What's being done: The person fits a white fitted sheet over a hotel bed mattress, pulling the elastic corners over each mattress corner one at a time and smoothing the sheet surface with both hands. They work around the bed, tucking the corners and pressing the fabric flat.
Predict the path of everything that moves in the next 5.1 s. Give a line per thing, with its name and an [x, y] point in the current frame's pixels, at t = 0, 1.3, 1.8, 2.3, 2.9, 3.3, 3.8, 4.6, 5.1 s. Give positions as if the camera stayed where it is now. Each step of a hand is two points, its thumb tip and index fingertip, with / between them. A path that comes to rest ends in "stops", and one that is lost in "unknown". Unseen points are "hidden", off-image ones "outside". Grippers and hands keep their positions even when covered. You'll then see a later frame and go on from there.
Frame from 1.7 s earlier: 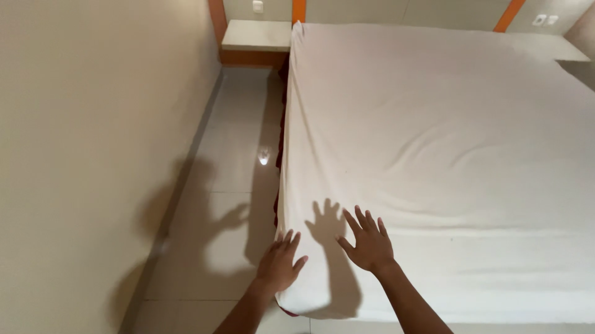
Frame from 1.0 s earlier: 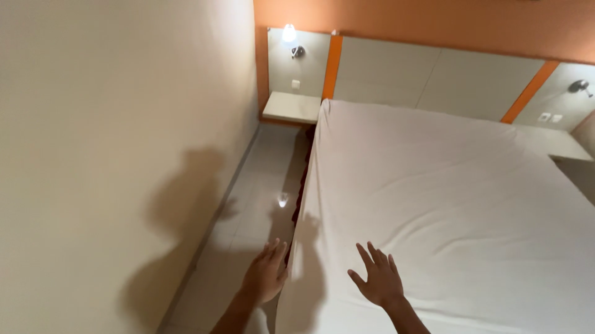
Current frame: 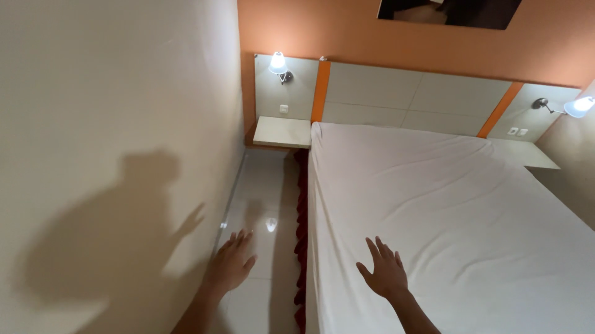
white fitted sheet: [446, 232] [446, 232] [446, 232] [446, 232] [446, 232] [446, 232] [350, 166] [353, 176] [348, 177]
left hand: [253, 257]/[249, 232] [255, 164]/[252, 150] [260, 136]/[261, 127] [276, 133]/[279, 126] [287, 162]/[291, 156] [299, 184]/[304, 178] [319, 193]/[321, 179] [318, 194]/[323, 189] [306, 193]/[310, 190]
right hand: [359, 265]/[370, 239] [325, 172]/[333, 157] [319, 150]/[328, 139] [320, 152]/[329, 144] [319, 173]/[327, 167] [320, 183]/[325, 176] [322, 186]/[328, 171] [320, 186]/[326, 172] [302, 196]/[317, 185]

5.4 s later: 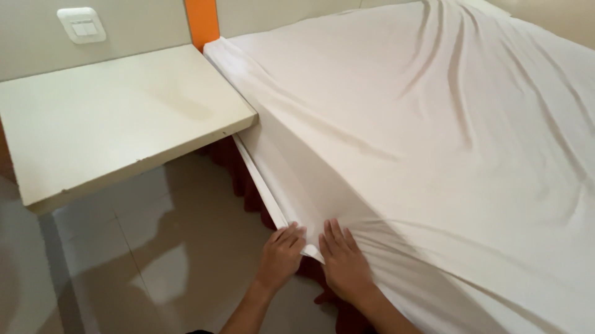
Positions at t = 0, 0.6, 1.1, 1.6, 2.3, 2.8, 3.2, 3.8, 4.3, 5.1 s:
white fitted sheet: [428, 158] [434, 162] [439, 173] [445, 179] [429, 161] [411, 145] [413, 143] [421, 149] stops
left hand: [297, 245]/[303, 238] [302, 251]/[309, 236] [300, 249]/[307, 240] [300, 224]/[316, 204] [288, 229]/[300, 214] [291, 226]/[298, 210] [270, 221]/[275, 202] [272, 211]/[274, 200] [262, 222]/[267, 205] [286, 216]/[292, 194]
right hand: [326, 259]/[323, 234] [321, 264]/[320, 241] [343, 272]/[335, 246] [337, 292]/[329, 257] [311, 247]/[308, 215] [310, 242]/[307, 215] [311, 246]/[302, 221] [297, 262]/[292, 230] [297, 260]/[295, 231] [310, 261]/[295, 235]

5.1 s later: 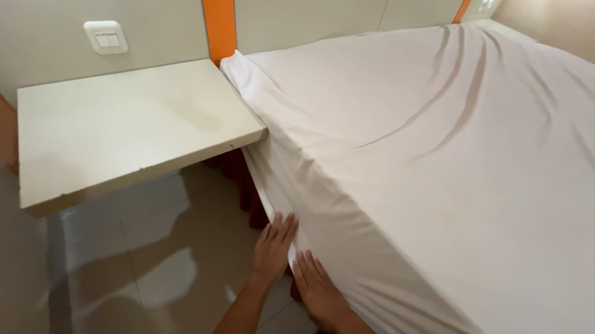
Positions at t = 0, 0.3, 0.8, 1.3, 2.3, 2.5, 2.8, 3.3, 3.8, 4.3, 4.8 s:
white fitted sheet: [432, 172] [427, 165] [419, 157] [425, 159] [431, 171] [438, 169] [452, 173] [468, 163] [472, 167] [457, 157] [437, 136]
left hand: [288, 241]/[294, 218] [279, 246]/[286, 225] [287, 237]/[288, 220] [263, 230]/[267, 213] [276, 250]/[283, 221] [283, 239]/[287, 214] [317, 202]/[314, 176] [325, 198]/[320, 176] [321, 199]/[317, 178] [315, 192]/[314, 176] [307, 140]/[305, 122]
right hand: [310, 290]/[296, 261] [299, 274]/[293, 248] [304, 263]/[302, 237] [298, 275]/[292, 243] [286, 260]/[294, 233] [304, 232]/[310, 210] [327, 198]/[339, 176] [331, 198]/[340, 175] [327, 199]/[338, 177] [322, 193]/[333, 171] [336, 155]/[346, 143]

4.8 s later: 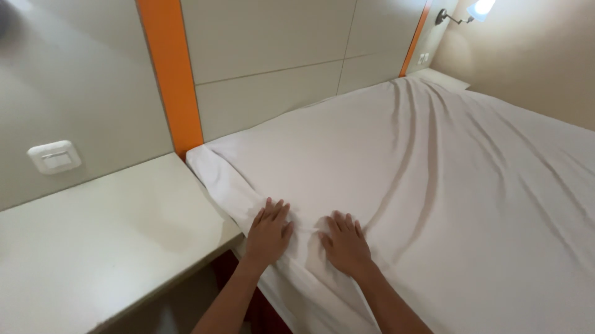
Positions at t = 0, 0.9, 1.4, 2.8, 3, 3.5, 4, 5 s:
white fitted sheet: [418, 209] [393, 168] [403, 165] [388, 145] [389, 141] [376, 135] [372, 132] [358, 135]
left hand: [290, 225]/[286, 205] [288, 200]/[287, 192] [284, 199]/[285, 187] [268, 178]/[268, 169] [265, 175]/[262, 167] [269, 170]/[263, 168] [267, 164]/[264, 159] [228, 177]/[216, 170]
right hand: [322, 235]/[330, 218] [313, 209]/[320, 193] [316, 203]/[317, 192] [301, 188]/[317, 165] [301, 188]/[314, 165] [290, 175]/[300, 157] stops

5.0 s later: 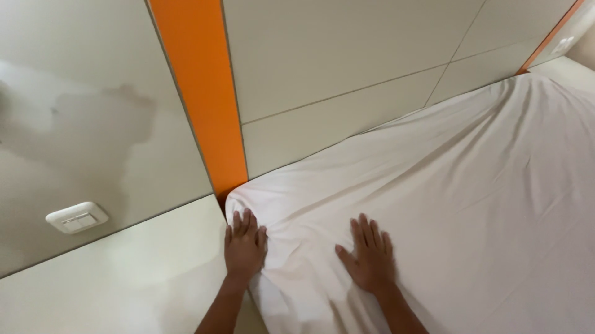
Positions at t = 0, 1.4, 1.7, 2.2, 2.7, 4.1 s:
white fitted sheet: [446, 213] [454, 201] [454, 195] [449, 194] [455, 187] [440, 173]
left hand: [263, 230]/[252, 215] [299, 230]/[287, 206] [297, 227]/[286, 203] [301, 208]/[288, 188] [312, 194]/[307, 177] [311, 179]/[304, 177]
right hand: [339, 249]/[356, 220] [332, 228]/[348, 201] [330, 223]/[347, 198] [330, 223]/[348, 198] [333, 221]/[348, 193] [333, 191]/[338, 172]

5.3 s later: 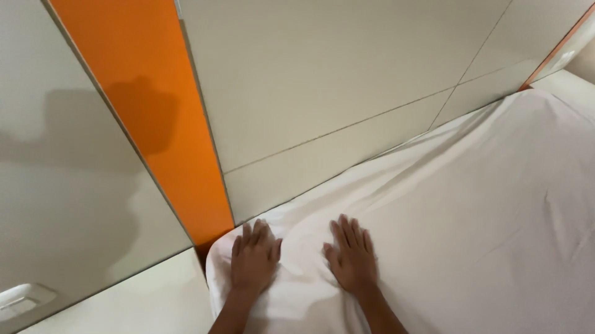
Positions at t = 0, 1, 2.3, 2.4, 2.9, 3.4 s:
white fitted sheet: [446, 227] [438, 237] [431, 235] [431, 234] [437, 225] [437, 224]
left hand: [278, 241]/[265, 225] [259, 251]/[246, 235] [279, 257]/[270, 234] [279, 259]/[268, 235] [305, 233]/[304, 216] [305, 235]/[303, 216]
right hand: [328, 247]/[335, 222] [290, 268]/[294, 238] [299, 254]/[300, 230] [308, 248]/[314, 222] [302, 251]/[311, 221] [304, 254]/[312, 223]

